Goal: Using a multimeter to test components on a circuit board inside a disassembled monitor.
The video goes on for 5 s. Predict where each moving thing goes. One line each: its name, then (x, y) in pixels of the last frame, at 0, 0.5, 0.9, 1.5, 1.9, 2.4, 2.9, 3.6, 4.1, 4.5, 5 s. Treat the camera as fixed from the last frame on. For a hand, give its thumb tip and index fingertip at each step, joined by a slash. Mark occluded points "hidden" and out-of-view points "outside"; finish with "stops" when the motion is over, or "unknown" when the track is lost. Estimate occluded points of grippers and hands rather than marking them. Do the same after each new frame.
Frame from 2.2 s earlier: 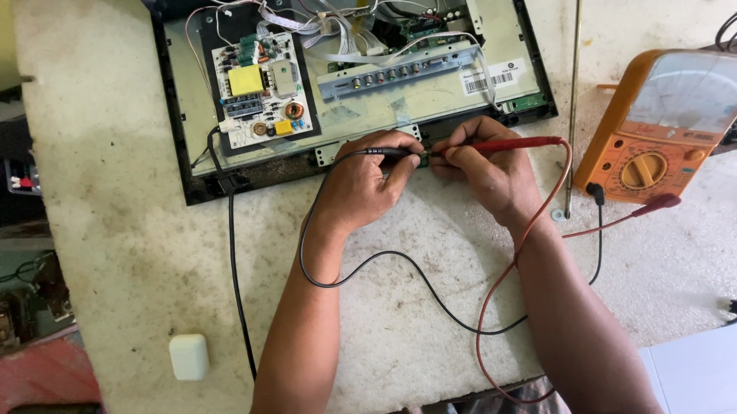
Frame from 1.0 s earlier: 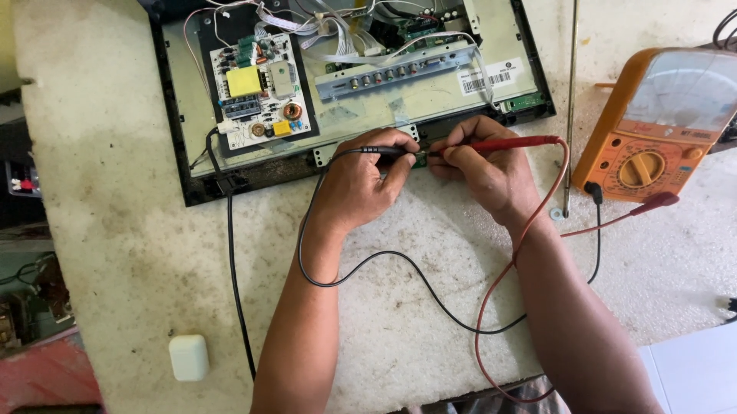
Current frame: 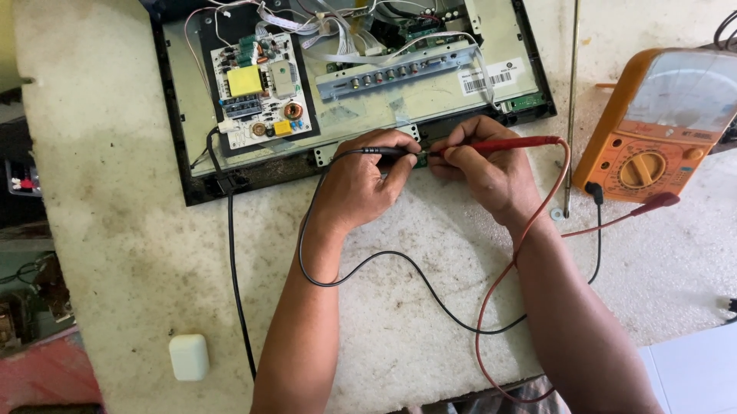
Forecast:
black multimeter probe: (388, 151) (387, 152) (385, 151) (387, 152) (387, 153) (313, 148) (335, 152) (339, 156) (340, 155) (345, 156) (346, 159)
red multimeter probe: (499, 144) (498, 144) (497, 144) (497, 145) (497, 145) (496, 147) (501, 148) (517, 141) (510, 145) (512, 147) (466, 173)
small green circuit board strip: (421, 160) (420, 160) (420, 160) (421, 162) (420, 162) (384, 165) (390, 164) (399, 161) (398, 160) (401, 162) (391, 164)
left hand: (412, 152)/(416, 149) (413, 153)/(415, 151) (410, 154)/(415, 151) (409, 156)/(414, 151) (408, 155)/(414, 151) (341, 154)/(346, 149) (356, 166)/(364, 160) (360, 167)/(371, 162) (361, 164)/(368, 161) (363, 165)/(372, 166) (365, 175)/(371, 168)
right hand: (447, 149)/(447, 142) (446, 149)/(446, 143) (447, 150)/(447, 143) (447, 149)/(447, 144) (447, 151)/(448, 144) (447, 150)/(448, 142) (449, 150)/(451, 141) (464, 140)/(466, 132) (462, 145)/(462, 141) (463, 147)/(462, 141) (419, 170)/(423, 160)

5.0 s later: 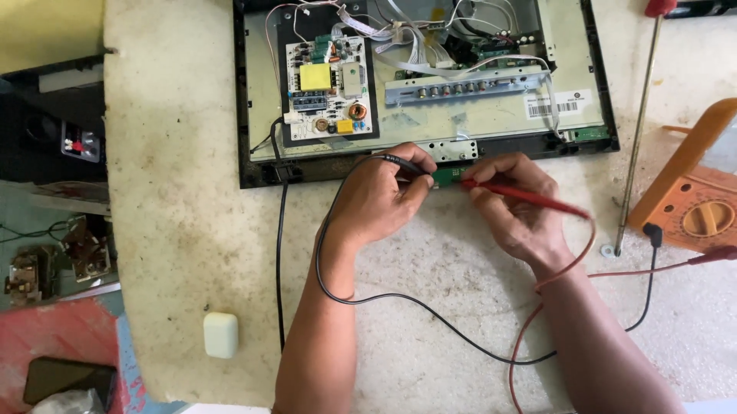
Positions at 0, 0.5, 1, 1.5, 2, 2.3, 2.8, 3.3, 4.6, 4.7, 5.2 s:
red multimeter probe: (524, 195) (515, 196) (513, 197) (510, 198) (504, 200) (502, 201) (505, 203) (501, 208) (502, 209) (503, 209) (507, 203)
right hand: (475, 187)/(480, 177) (463, 194)/(464, 182) (463, 193)/(463, 183) (458, 194)/(459, 185) (461, 197)/(461, 187) (462, 198)/(460, 189) (454, 201)/(456, 191) stops

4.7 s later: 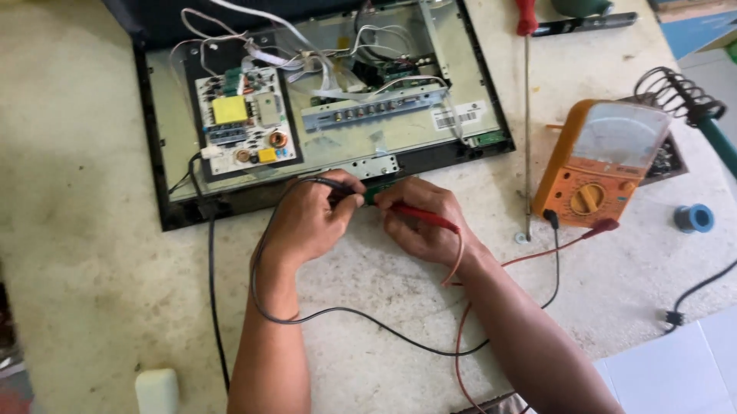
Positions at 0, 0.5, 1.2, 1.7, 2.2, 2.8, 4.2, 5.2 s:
red multimeter probe: (423, 215) (427, 208) (426, 207) (425, 209) (423, 210) (432, 221) (456, 207) (461, 205)
small green circuit board strip: (372, 194) (360, 196) (360, 197) (362, 197) (368, 194) (378, 190) (379, 198) (395, 181)
left hand: (355, 200)/(363, 195) (349, 200)/(357, 199) (351, 199)/(358, 197) (352, 197)/(360, 195) (354, 197)/(360, 191) (352, 194)/(355, 188) (371, 177)/(378, 174) (382, 201)/(375, 179)
right hand: (385, 218)/(381, 207) (383, 213)/(384, 203) (384, 211)/(385, 203) (382, 214)/(383, 204) (383, 211)/(385, 202) (390, 199)/(391, 190) (398, 197)/(393, 179) (406, 184)/(409, 134)

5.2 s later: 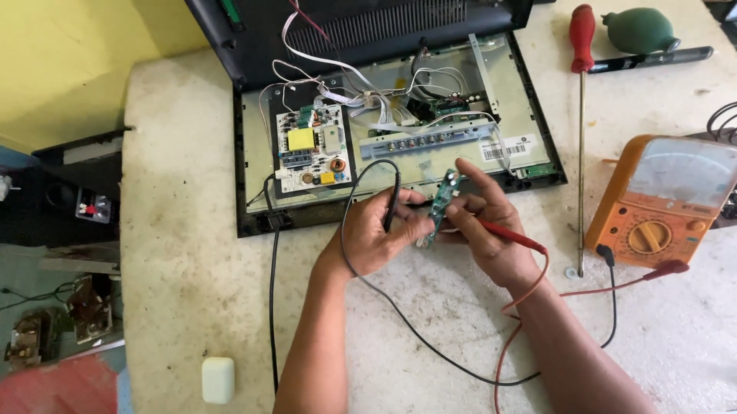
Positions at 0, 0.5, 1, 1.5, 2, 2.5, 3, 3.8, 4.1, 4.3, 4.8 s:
black multimeter probe: (391, 207) (382, 213) (381, 207) (385, 197) (364, 189) (380, 199) (384, 205) (359, 187) (378, 201) (381, 202) (386, 203)
red multimeter probe: (507, 233) (465, 245) (464, 243) (484, 243) (516, 211) (500, 220) (490, 226) stops
small green circuit board strip: (440, 205) (418, 215) (413, 214) (421, 212) stops
left hand: (428, 224)/(423, 203) (392, 225)/(392, 225) (387, 220)/(380, 221) (401, 207)/(385, 208) (376, 186)/(396, 174) (392, 201)/(404, 184) (410, 205)/(415, 186) (381, 187)/(393, 182) (398, 213)/(390, 203) (408, 212)/(401, 205) (407, 211)/(405, 208)
right hand: (452, 210)/(458, 165) (442, 226)/(451, 206) (444, 218)/(449, 206) (455, 215)/(460, 208) (476, 204)/(483, 196) (462, 216)/(467, 209) (451, 222)/(459, 215) stops

